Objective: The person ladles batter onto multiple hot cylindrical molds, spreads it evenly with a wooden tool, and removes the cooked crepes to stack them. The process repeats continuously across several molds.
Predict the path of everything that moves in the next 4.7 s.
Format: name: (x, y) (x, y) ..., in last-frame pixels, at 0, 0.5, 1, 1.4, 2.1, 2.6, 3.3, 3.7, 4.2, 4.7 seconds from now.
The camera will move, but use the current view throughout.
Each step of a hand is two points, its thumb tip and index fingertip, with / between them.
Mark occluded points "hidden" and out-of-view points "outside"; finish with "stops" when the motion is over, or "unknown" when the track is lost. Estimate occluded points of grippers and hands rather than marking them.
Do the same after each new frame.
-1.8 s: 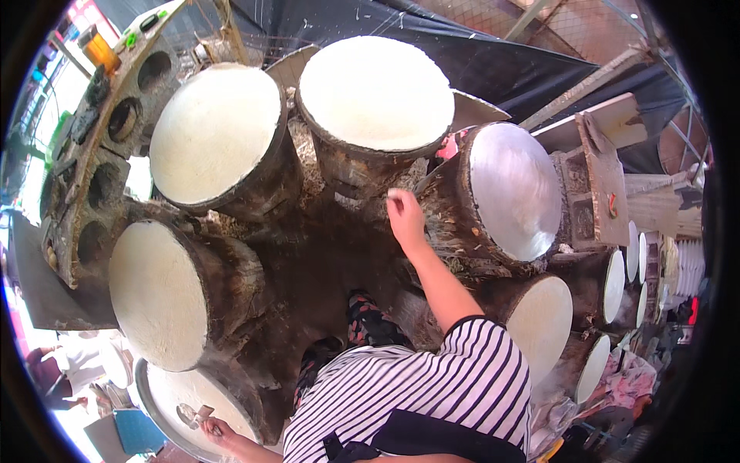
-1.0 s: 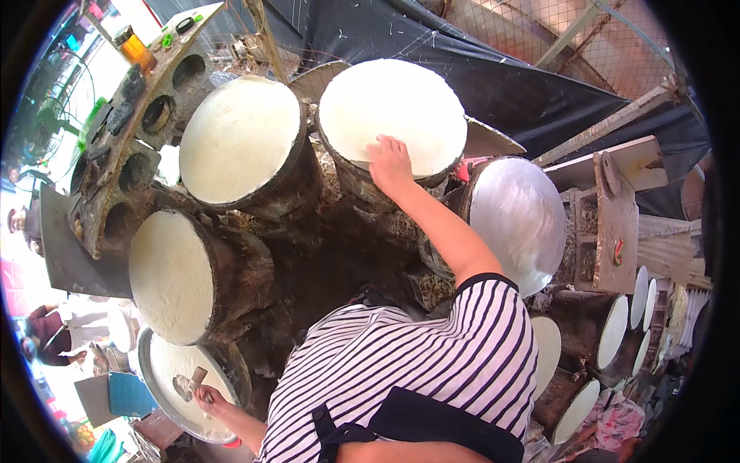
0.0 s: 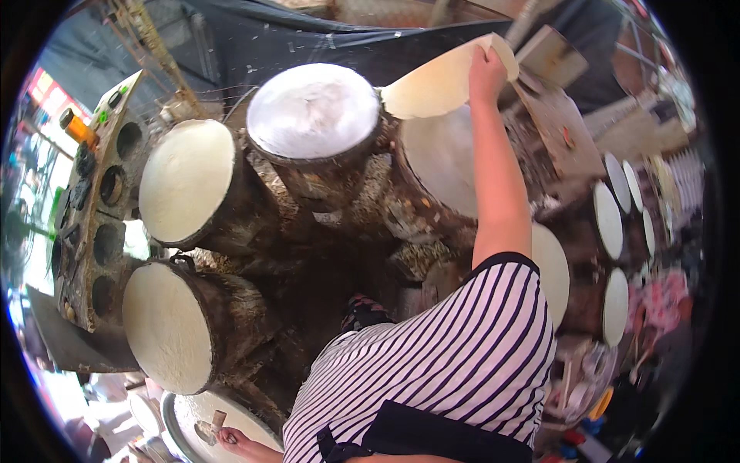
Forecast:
large round cooked crepe: (445, 81) (544, 341) (515, 410) (520, 402) stops
long-handled metal ladle: (209, 433) (222, 436) hidden hidden (239, 451) (233, 443) (221, 444) outside outside (264, 238)
flat wooden spreading stick: (217, 421) (226, 428) (243, 429) (241, 450) (267, 457) (221, 422) (219, 425) outside (166, 402) (397, 209)
left hand: (224, 437)/(226, 435) (226, 433)/(228, 433) (247, 434)/(250, 435) (239, 447)/(241, 449) (266, 454)/(268, 448) (254, 438)/(261, 439) (231, 449)/(234, 453) outside outside (242, 319)/(252, 334)
right hand: (478, 48)/(479, 56) (621, 360)/(620, 354) (509, 435)/(509, 430) (514, 437)/(507, 438) (282, 457)/(288, 458) (234, 413)/(233, 408) (221, 414)/(225, 413) (157, 445)/(149, 451) (231, 396)/(220, 395) (406, 265)/(400, 263)

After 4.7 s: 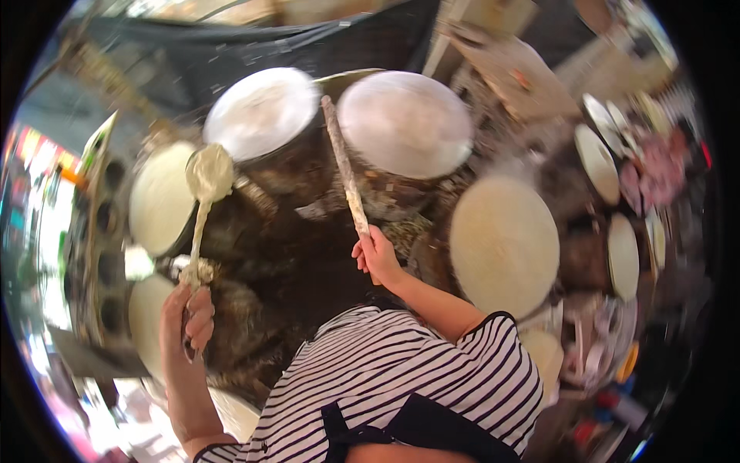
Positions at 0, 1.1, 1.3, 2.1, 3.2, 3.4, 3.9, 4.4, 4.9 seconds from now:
long-handled metal ladle: (201, 218) (451, 131) (451, 122) (427, 80) (402, 73) (390, 73) (377, 74) (372, 70) (356, 77)
flat wooden spreading stick: (349, 185) (439, 186) (444, 185) (449, 162) (425, 123) (440, 139) (429, 119) (422, 134) (409, 120)
left hand: (189, 285)/(197, 299) (414, 145)/(417, 135) (410, 138)/(416, 126) (405, 114)/(406, 107) (380, 115)/(383, 111) (371, 116)/(374, 113) (360, 117)/(362, 115) (358, 114)/(360, 113) (350, 122)/(350, 123)
right hand: (366, 238)/(361, 238) (415, 210)/(420, 207) (410, 208)/(419, 205) (426, 184)/(432, 181) (409, 159)/(418, 156) (424, 159)/(430, 158) (422, 151)/(425, 148) (418, 157)/(421, 154) (423, 157)/(422, 153)

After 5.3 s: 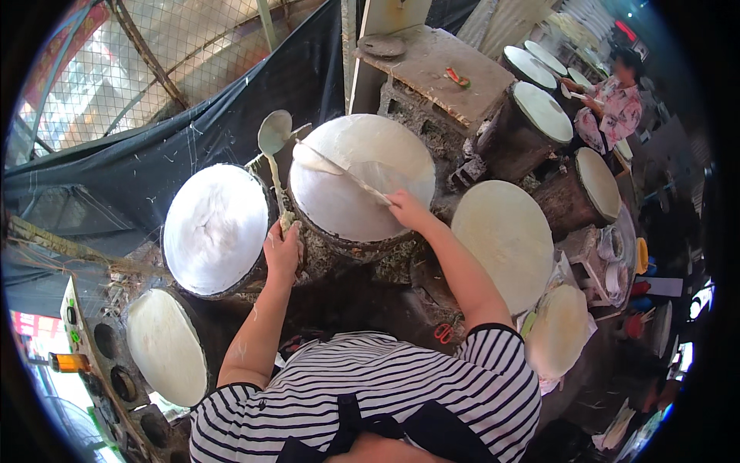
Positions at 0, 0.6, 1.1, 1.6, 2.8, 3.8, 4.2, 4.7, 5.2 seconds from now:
long-handled metal ladle: (275, 170) (259, 175) (249, 196) (241, 198) (255, 196) (285, 213) (296, 212) (287, 200) (268, 193)
flat wooden spreading stick: (350, 177) (353, 154) (345, 165) (338, 211) (335, 240) (383, 245) (396, 240) (404, 221) (421, 196)
left hand: (297, 223)/(298, 224) (282, 225)/(280, 225) (277, 248)/(276, 247) (261, 248)/(262, 249) (262, 245)/(266, 249) (297, 262)/(299, 269) (306, 262)/(307, 271) (296, 248)/(296, 258) (277, 241)/(278, 251)
right hand: (392, 202)/(386, 196) (398, 169)/(390, 168) (399, 168)/(387, 166) (344, 245)/(344, 249) (333, 260)/(324, 269) (380, 268)/(376, 278) (394, 264)/(394, 267) (406, 250)/(407, 260) (428, 230)/(433, 231)

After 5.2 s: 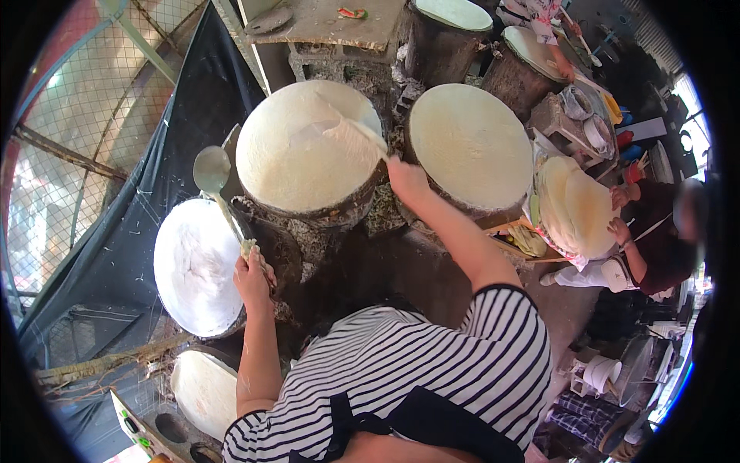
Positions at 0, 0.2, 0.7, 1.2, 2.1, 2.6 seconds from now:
long-handled metal ladle: (223, 206) (217, 211) (247, 194) (257, 186) (257, 168) (271, 178)
flat wooden spreading stick: (368, 135) (358, 116) (353, 140) (377, 154) (319, 143) (298, 204)
left hand: (254, 245)/(259, 254) (248, 249)/(253, 257) (272, 239)/(276, 250) (281, 233)/(285, 243) (279, 212)/(275, 210) (288, 212)/(290, 212)
right hand: (390, 163)/(395, 162) (382, 158)/(383, 145) (377, 176)/(378, 157) (384, 195)/(387, 172) (354, 189)/(349, 165) (307, 231)/(306, 218)

